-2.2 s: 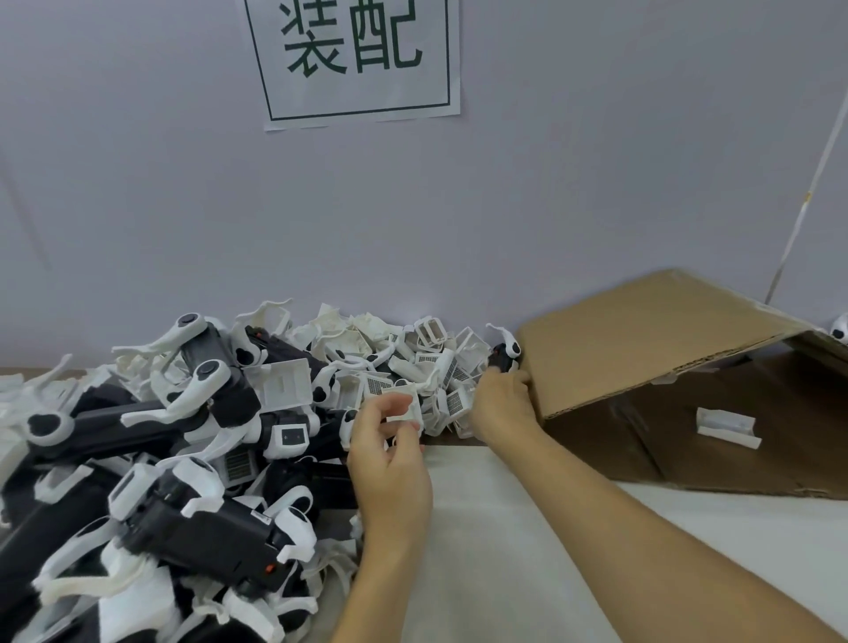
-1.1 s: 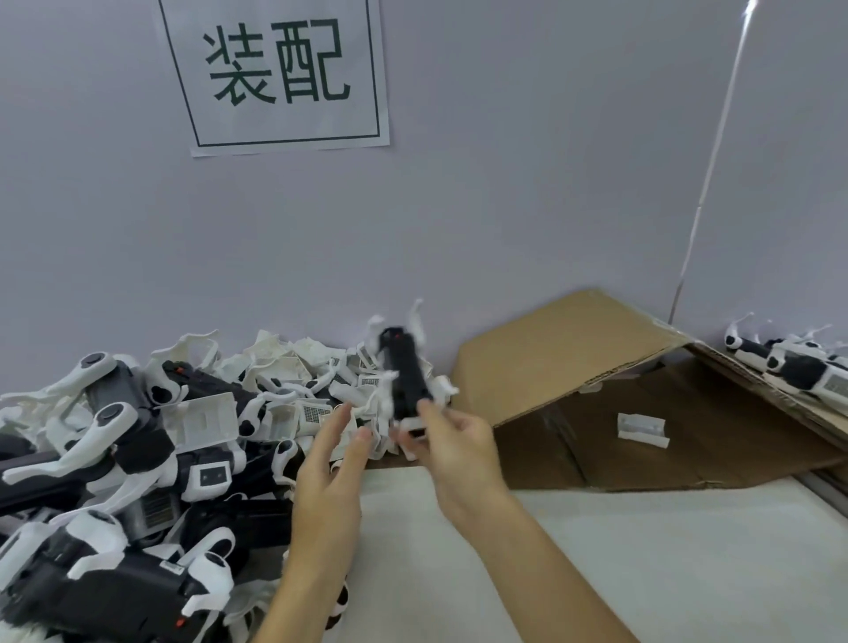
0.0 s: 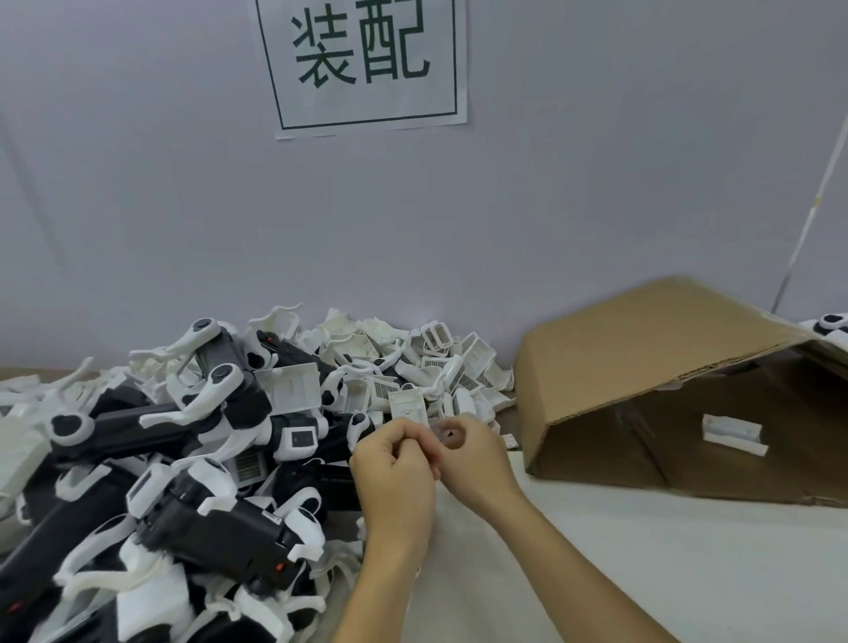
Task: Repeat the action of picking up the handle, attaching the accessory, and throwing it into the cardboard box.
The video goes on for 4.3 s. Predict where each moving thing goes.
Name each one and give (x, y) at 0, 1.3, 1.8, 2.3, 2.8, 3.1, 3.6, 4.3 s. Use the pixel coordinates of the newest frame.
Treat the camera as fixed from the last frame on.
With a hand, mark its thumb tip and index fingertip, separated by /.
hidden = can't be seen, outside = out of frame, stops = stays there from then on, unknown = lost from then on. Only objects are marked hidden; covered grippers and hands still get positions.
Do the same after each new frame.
black handle with white legs: (223, 363) (223, 363) (270, 364) (341, 292) (507, 418) (486, 426) (468, 422) (470, 428)
right hand: (419, 434)/(432, 428) (280, 357)/(314, 406) (239, 370)/(283, 382) (327, 300)/(336, 308) (494, 436)/(509, 424) (486, 459)/(503, 431) (443, 478)/(483, 416) (483, 466)/(489, 401)

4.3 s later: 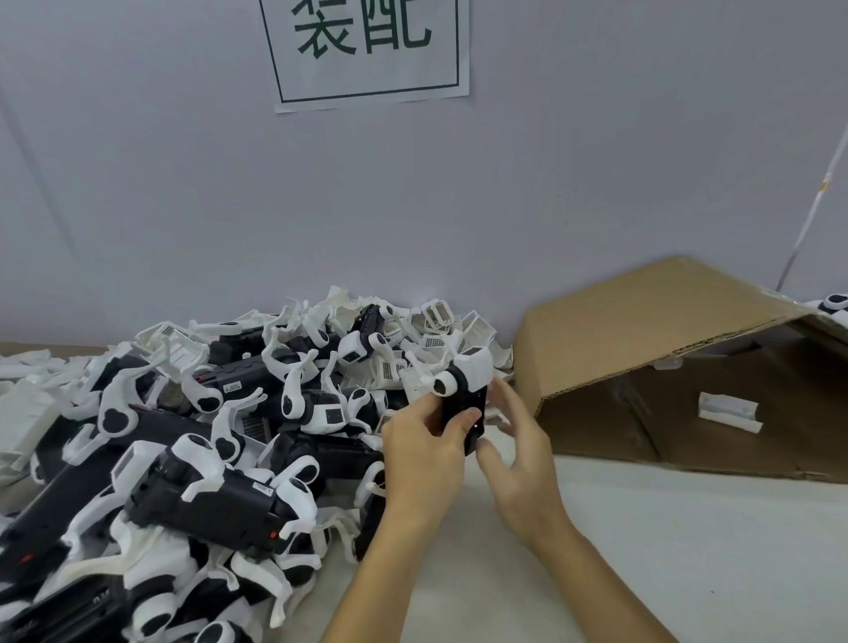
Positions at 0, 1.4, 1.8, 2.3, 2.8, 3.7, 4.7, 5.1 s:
black handle with white legs: (465, 400) (436, 394) (440, 402) (444, 404) (448, 406) (458, 388) (399, 397) (401, 394)
left hand: (470, 410)/(477, 407) (436, 373)/(446, 376) (439, 389)/(434, 375) (439, 393)/(436, 380) (444, 394)/(428, 372) (430, 379)/(464, 388) (385, 375)/(409, 378) (387, 374)/(421, 379)
right hand: (476, 436)/(484, 374) (482, 447)/(463, 437) (445, 433)/(434, 446) (457, 448)/(439, 451) (453, 444)/(437, 449) (472, 437)/(484, 400) (473, 380)/(458, 373) (416, 402)/(423, 411)

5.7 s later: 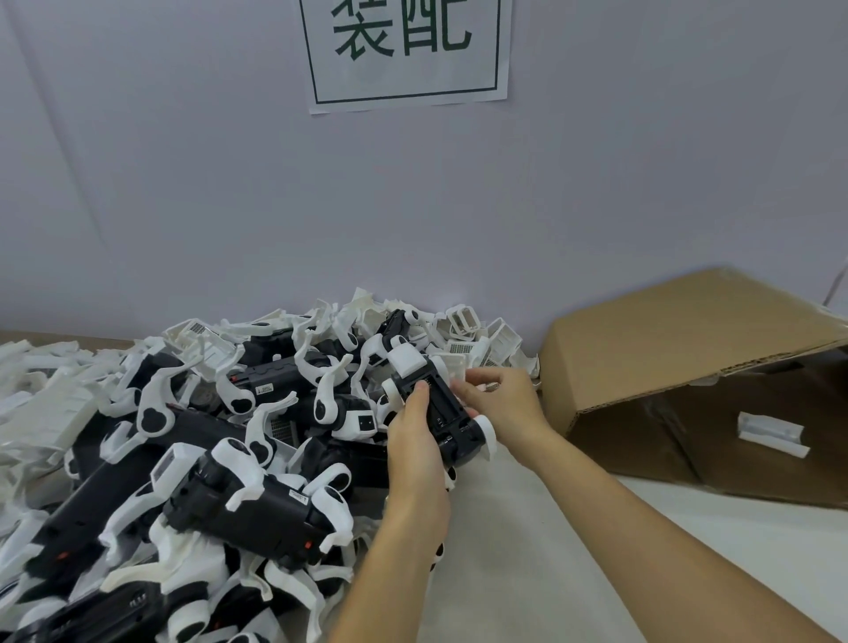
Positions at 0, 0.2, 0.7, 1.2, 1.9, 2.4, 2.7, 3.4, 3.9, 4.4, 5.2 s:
black handle with white legs: (439, 406) (440, 407) (443, 408) (458, 410) (472, 406) (460, 405) (459, 404) (479, 410) (480, 409) (482, 409) (486, 403)
white vented cover: hidden hidden (486, 367) (508, 418) (510, 394) (483, 398) (465, 406) (483, 419) (485, 414) (486, 413) (488, 400)
left hand: (427, 382)/(453, 388) (430, 382)/(456, 389) (429, 383)/(454, 389) (453, 384)/(469, 390) (452, 401)/(481, 405) (456, 391)/(482, 399) (457, 390)/(477, 382) (477, 400)/(483, 386) (470, 385)/(483, 373) (467, 376)/(490, 420) (469, 383)/(496, 388)
right hand: (448, 377)/(449, 379) (446, 373)/(446, 382) (497, 353)/(484, 360) (509, 397)/(512, 400) (492, 381)/(479, 381) (455, 392)/(468, 402) (471, 389)/(458, 395) (487, 384)/(462, 405) (486, 380)/(467, 404) (486, 370)/(468, 402) (490, 386)/(465, 397)

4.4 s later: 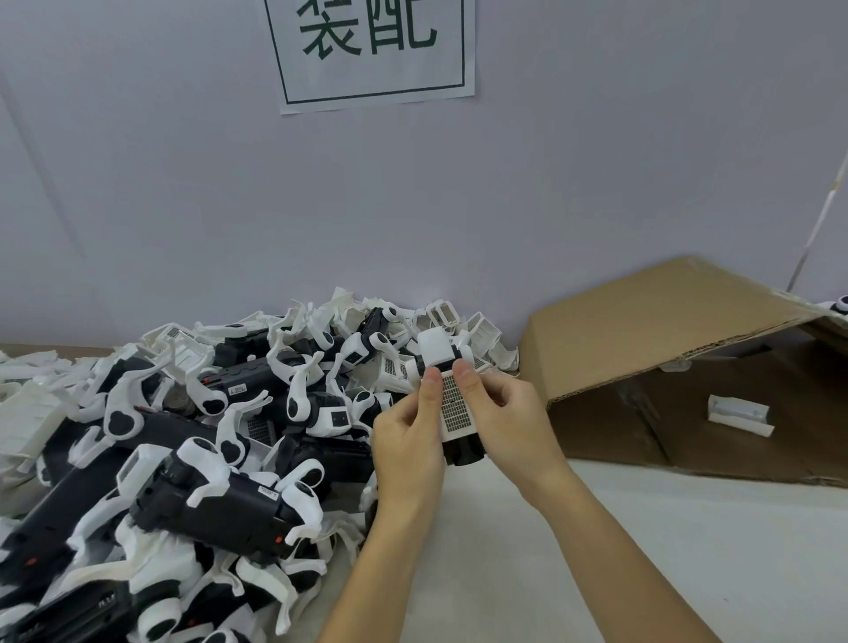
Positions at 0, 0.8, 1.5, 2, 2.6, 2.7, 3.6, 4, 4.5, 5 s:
black handle with white legs: (452, 400) (457, 394) (456, 394) (460, 389) (442, 392) (437, 391) (422, 391) (418, 397) (426, 398) (433, 402)
white vented cover: (454, 403) (457, 391) (456, 391) (475, 384) (519, 386) (531, 455) (643, 379) stops
white vented cover: hidden hidden hidden hidden hidden hidden hidden hidden (487, 358) (514, 404)
left hand: (434, 368)/(461, 411) (440, 375)/(467, 379) (435, 374)/(464, 375) (457, 405)/(475, 385) (436, 406)/(447, 386) (434, 406)/(443, 385) (415, 392)/(427, 384) (416, 385)/(423, 381) (418, 385)/(426, 378) (429, 386)/(436, 381)
right hand: (455, 362)/(440, 394) (460, 377)/(437, 390) (459, 388)/(434, 387) (451, 379)/(457, 400) (498, 387)/(492, 393) (512, 451)/(502, 459) (489, 405)/(472, 415) (465, 416)/(467, 392) (468, 349)/(465, 358) (509, 392)/(487, 376)

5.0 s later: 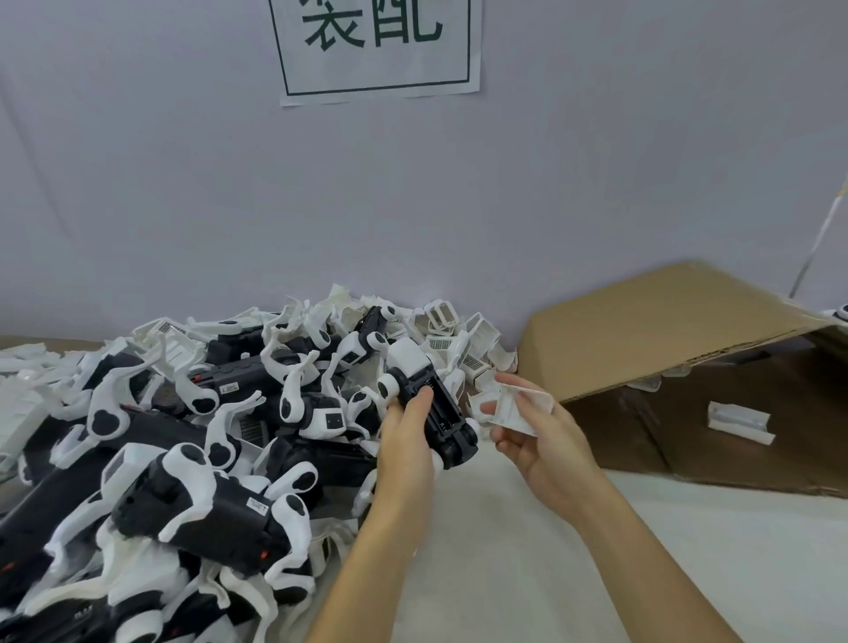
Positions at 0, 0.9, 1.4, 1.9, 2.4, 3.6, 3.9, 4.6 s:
black handle with white legs: (432, 404) (443, 403) (435, 402) (447, 412) (452, 406) (454, 404) (463, 401) (484, 398)
white vented cover: (514, 408) (495, 401) (454, 395) (450, 419) (453, 411) (454, 406) (462, 398) hidden
left hand: (428, 388)/(435, 383) (442, 386)/(449, 376) (433, 382)/(453, 385) (441, 401)/(458, 391) (442, 385)/(465, 389) (447, 407)/(467, 393) (457, 401)/(472, 391) (411, 381)/(432, 367)
right hand: (509, 395)/(487, 379) (487, 359)/(476, 376) (432, 397)/(443, 405) (447, 398)/(433, 393) (451, 385)/(439, 387) (460, 397)/(447, 391) (470, 403)/(457, 394) (473, 401)/(484, 428)

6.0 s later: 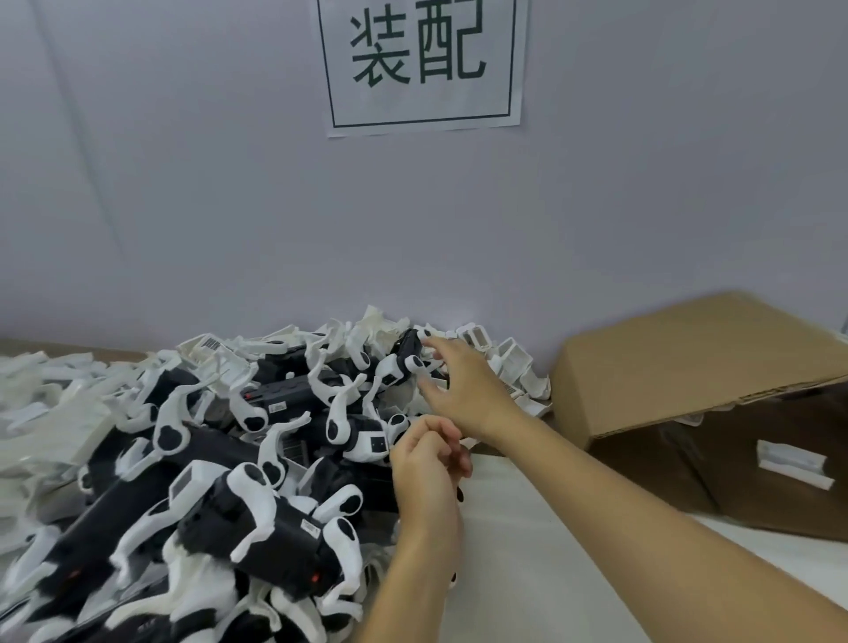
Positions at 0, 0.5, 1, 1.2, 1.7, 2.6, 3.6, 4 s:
black handle with white legs: (404, 355) (425, 343) (512, 360) (486, 378) (482, 436) (527, 433) (462, 412) (468, 414)
left hand: (443, 459)/(460, 446) (452, 454)/(472, 440) (507, 435)/(482, 402) (516, 450)/(513, 414) (488, 421)/(496, 407) (537, 452)/(542, 415) (468, 408)/(461, 410) (454, 396)/(491, 412)
right hand: (415, 374)/(419, 339) (441, 331)/(444, 336) (538, 346)/(537, 360) (483, 379)/(498, 393) (509, 406)/(495, 397) (484, 403)/(511, 415) (451, 460)/(471, 408) (488, 452)/(486, 393)

